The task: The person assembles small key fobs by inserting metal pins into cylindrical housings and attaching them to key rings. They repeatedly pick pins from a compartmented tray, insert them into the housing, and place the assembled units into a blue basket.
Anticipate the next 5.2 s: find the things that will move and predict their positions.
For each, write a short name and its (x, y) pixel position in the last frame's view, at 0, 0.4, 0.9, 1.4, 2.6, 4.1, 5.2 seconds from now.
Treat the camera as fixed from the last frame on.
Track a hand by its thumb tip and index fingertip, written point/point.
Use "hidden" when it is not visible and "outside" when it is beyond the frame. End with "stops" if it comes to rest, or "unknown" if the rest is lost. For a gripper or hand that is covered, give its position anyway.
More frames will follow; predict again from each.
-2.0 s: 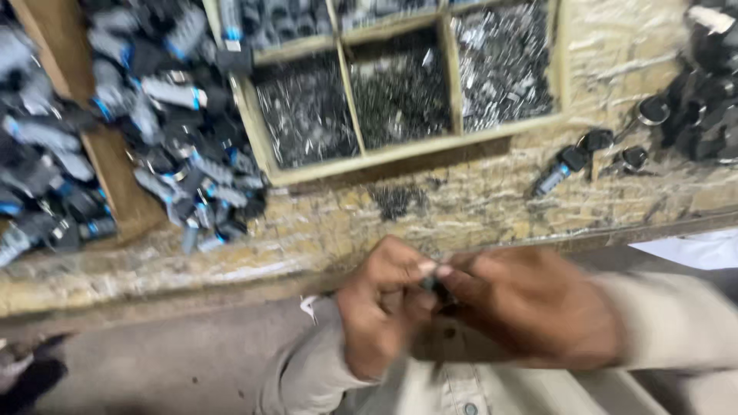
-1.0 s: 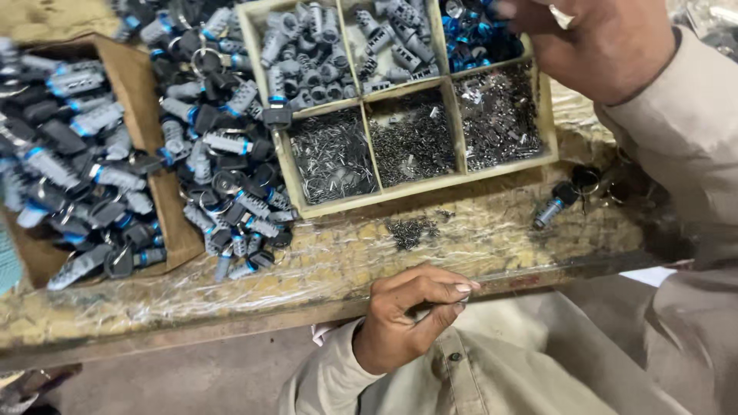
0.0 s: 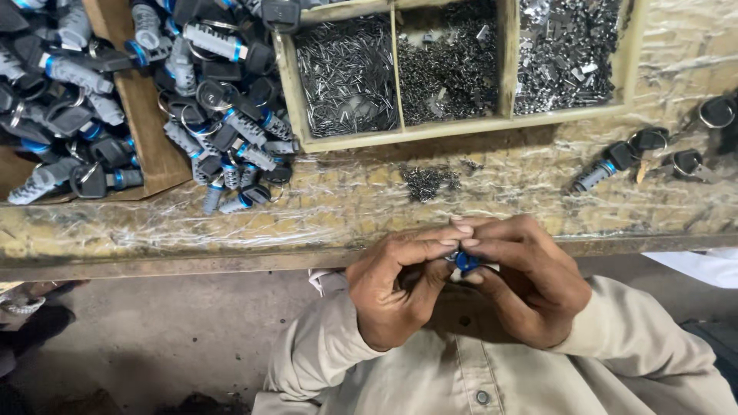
grey lock cylinder: (454, 261) (444, 285) (474, 304) (470, 271) (424, 277) (183, 136) (183, 136)
blue cap: (464, 262) (450, 284) (476, 301) (475, 269) (450, 272) (162, 140) (162, 140)
key ring with black keys and lock cylinder: (623, 156) (623, 156) (623, 156) (584, 263) (478, 242) hidden hidden
left hand: (444, 252)/(438, 243) (442, 279)/(400, 228) (470, 302)/(474, 283) (466, 277)/(464, 253) (469, 289)/(460, 243) (482, 306)/(473, 269) (467, 315)/(468, 300)
right hand: (478, 267)/(480, 242) (473, 303)/(474, 277) (581, 217)/(619, 171) (616, 240)/(617, 213) (464, 292)/(470, 262) (489, 275)/(515, 230) (489, 314)/(497, 299)

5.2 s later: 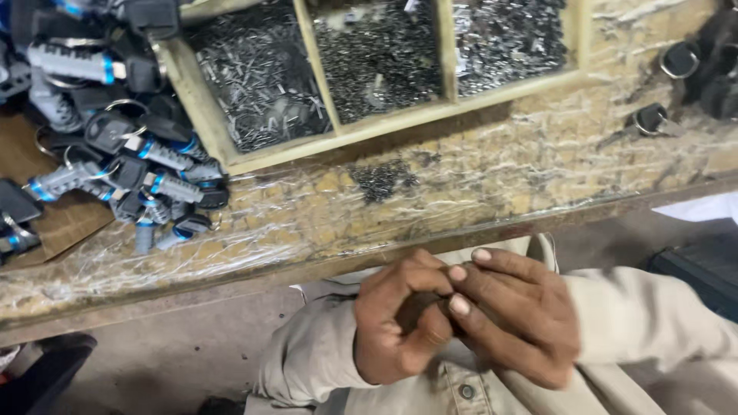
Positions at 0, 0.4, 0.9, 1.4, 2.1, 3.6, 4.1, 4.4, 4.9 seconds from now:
small metal shutter piece: hidden (424, 277) (421, 295) (394, 290) (438, 278) (424, 233) (408, 243) (421, 256) (431, 261)
left hand: (440, 307)/(440, 289) (414, 277)/(418, 276) (403, 289)/(413, 291) (383, 286)/(392, 286) (429, 281)/(426, 277) (419, 244)/(412, 234) (401, 247)/(404, 239) (411, 263)/(411, 259) (424, 265)/(422, 260)
right hand: (462, 302)/(466, 289) (455, 288)/(451, 241) (476, 206)/(454, 170) (522, 194)/(532, 181) (455, 277)/(455, 265) (383, 119)/(352, 89) (404, 182)/(378, 170) (445, 273)/(465, 241) (443, 257)/(455, 248)

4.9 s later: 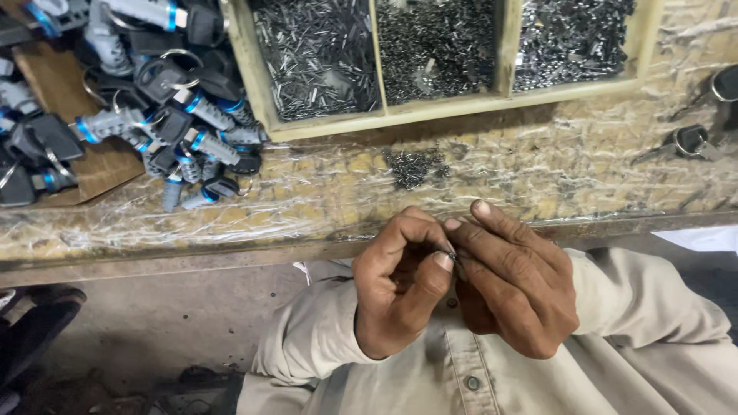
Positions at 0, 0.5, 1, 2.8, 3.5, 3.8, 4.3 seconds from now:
small metal shutter piece: (451, 255) (456, 257) (456, 257) (453, 229) (448, 279) (459, 290) hidden
grey lock cylinder: hidden hidden hidden outside (472, 260) (472, 286) (494, 252)
left hand: (443, 258)/(441, 252) (450, 260)/(449, 254) (449, 260)/(451, 254) (443, 238)/(442, 230) (435, 271)/(439, 270) (448, 293)/(443, 284) (493, 290)/(489, 258)
right hand: (464, 252)/(479, 245) (459, 264)/(479, 243) (462, 273)/(475, 255) outside (476, 268)/(486, 234) (475, 293)/(487, 261) (497, 263)/(512, 251)

